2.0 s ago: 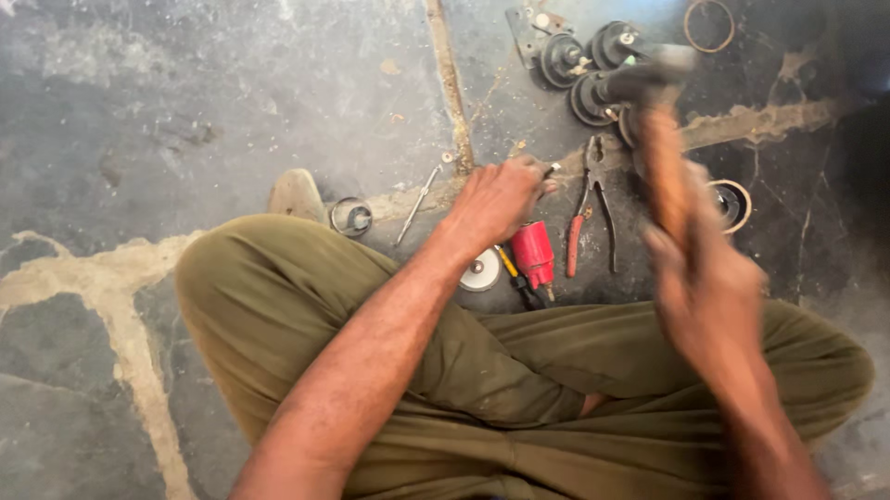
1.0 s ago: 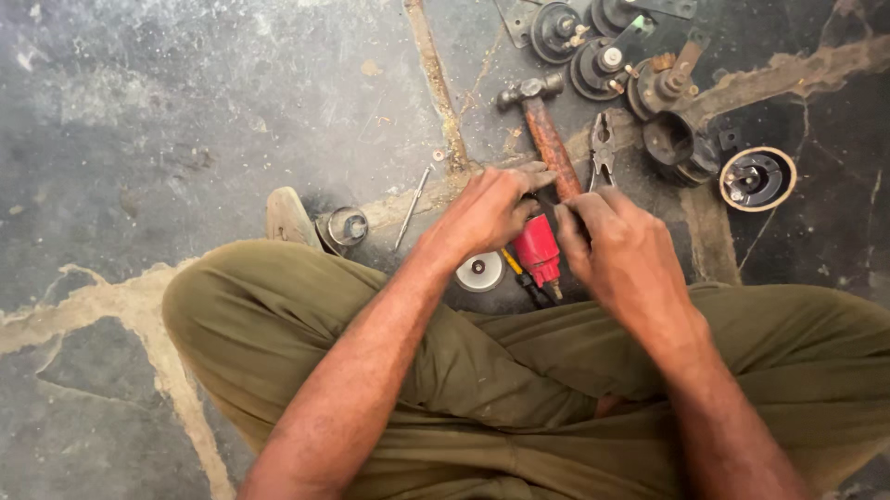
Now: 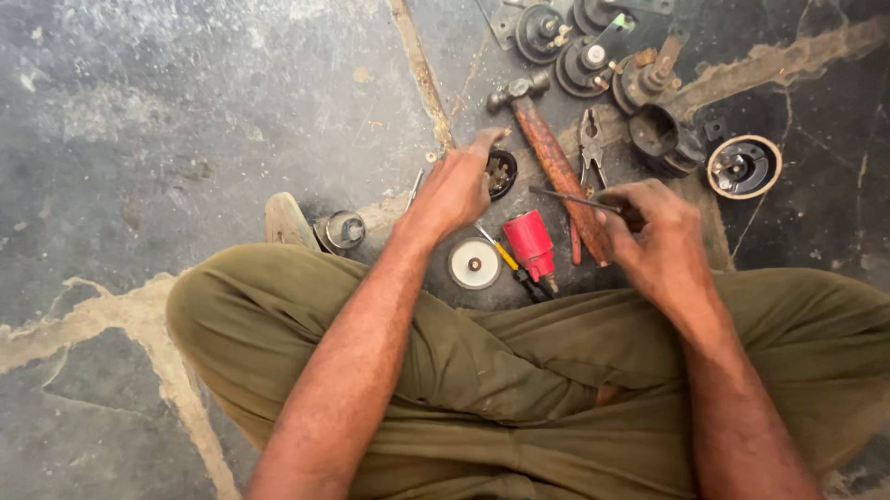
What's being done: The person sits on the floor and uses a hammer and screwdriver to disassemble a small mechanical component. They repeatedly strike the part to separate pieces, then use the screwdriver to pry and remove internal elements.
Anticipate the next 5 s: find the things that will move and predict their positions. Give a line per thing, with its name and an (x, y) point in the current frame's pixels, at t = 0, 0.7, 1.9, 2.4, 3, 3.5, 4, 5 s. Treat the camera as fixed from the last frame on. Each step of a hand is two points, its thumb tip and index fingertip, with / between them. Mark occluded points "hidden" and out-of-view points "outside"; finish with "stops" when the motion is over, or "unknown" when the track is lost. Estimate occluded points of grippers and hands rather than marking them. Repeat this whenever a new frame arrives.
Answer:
ball-peen hammer with wooden handle: (551, 157) (551, 157) (551, 157) (551, 157) (551, 157) (546, 150) (548, 148) (560, 234)
thin metal screwdriver shaft (punch): (576, 200) (533, 179) (523, 177) (520, 175) (505, 165) (507, 167) (512, 170) (519, 171)
small round black housing: (495, 174) (502, 170) (502, 183) (505, 184) (504, 183) (502, 189) (504, 189) hidden
left hand: (476, 180)/(495, 130) (477, 183)/(505, 144) (491, 183)/(512, 172) (511, 191)/(520, 172) (518, 175)/(497, 177) (523, 177)/(504, 177) (528, 178)/(518, 167) (529, 173)/(520, 163)
right hand: (605, 209)/(610, 191) (549, 181)/(550, 170) (532, 170)/(544, 166) (523, 170)/(535, 166) (557, 191)/(587, 170) (566, 201)/(582, 168) (564, 197)/(581, 163) (605, 292)/(628, 217)

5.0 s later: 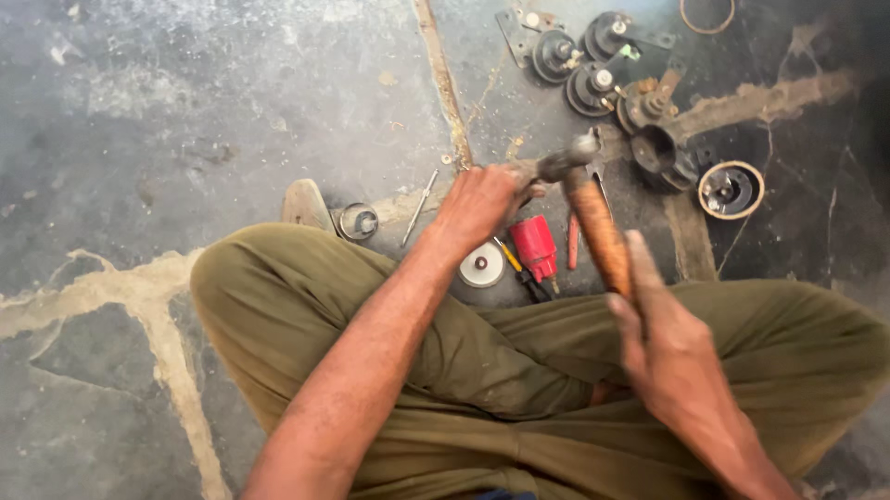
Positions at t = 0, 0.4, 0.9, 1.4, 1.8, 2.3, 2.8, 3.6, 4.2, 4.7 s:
ball-peen hammer with wooden handle: (601, 233) (596, 229) (596, 227) (579, 231) (638, 216) (618, 216) (604, 223) (618, 227) (607, 220) (618, 217)
thin metal screwdriver shaft (punch): (530, 185) (535, 181) (538, 181) (528, 191) (542, 168) (545, 173) (548, 184) stops
left hand: (540, 187)/(531, 178) (546, 190)/(521, 188) (543, 188)/(527, 182) (543, 192)/(520, 193) (549, 181)/(539, 178) (548, 185)/(537, 183) (552, 197)/(549, 180) (551, 196)/(543, 185) stops
right hand: (618, 299)/(646, 228) (617, 293)/(635, 231) (614, 291)/(641, 222) (606, 292)/(625, 228) (647, 279)/(681, 216) (634, 285)/(668, 223) (626, 297)/(654, 228) (635, 303)/(661, 246) (634, 297)/(670, 233) (633, 295)/(668, 230)

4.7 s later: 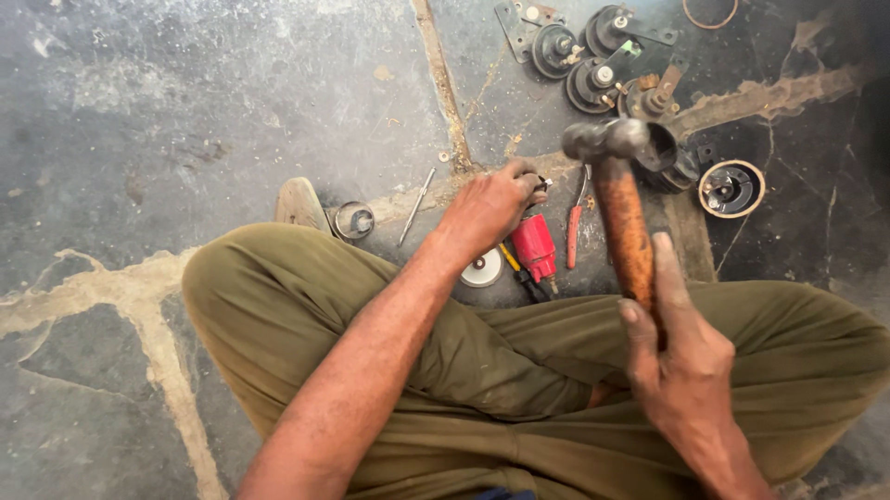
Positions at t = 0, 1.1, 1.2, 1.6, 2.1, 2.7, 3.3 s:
ball-peen hammer with wooden handle: (626, 229) (597, 230) (620, 219) (614, 225) (648, 218) (646, 223) (639, 227)
right hand: (630, 302)/(665, 239) (609, 297)/(630, 238) (628, 297)/(662, 231) (625, 295)/(658, 230) (647, 289)/(688, 229) (643, 289)/(682, 228) (638, 293)/(678, 232)

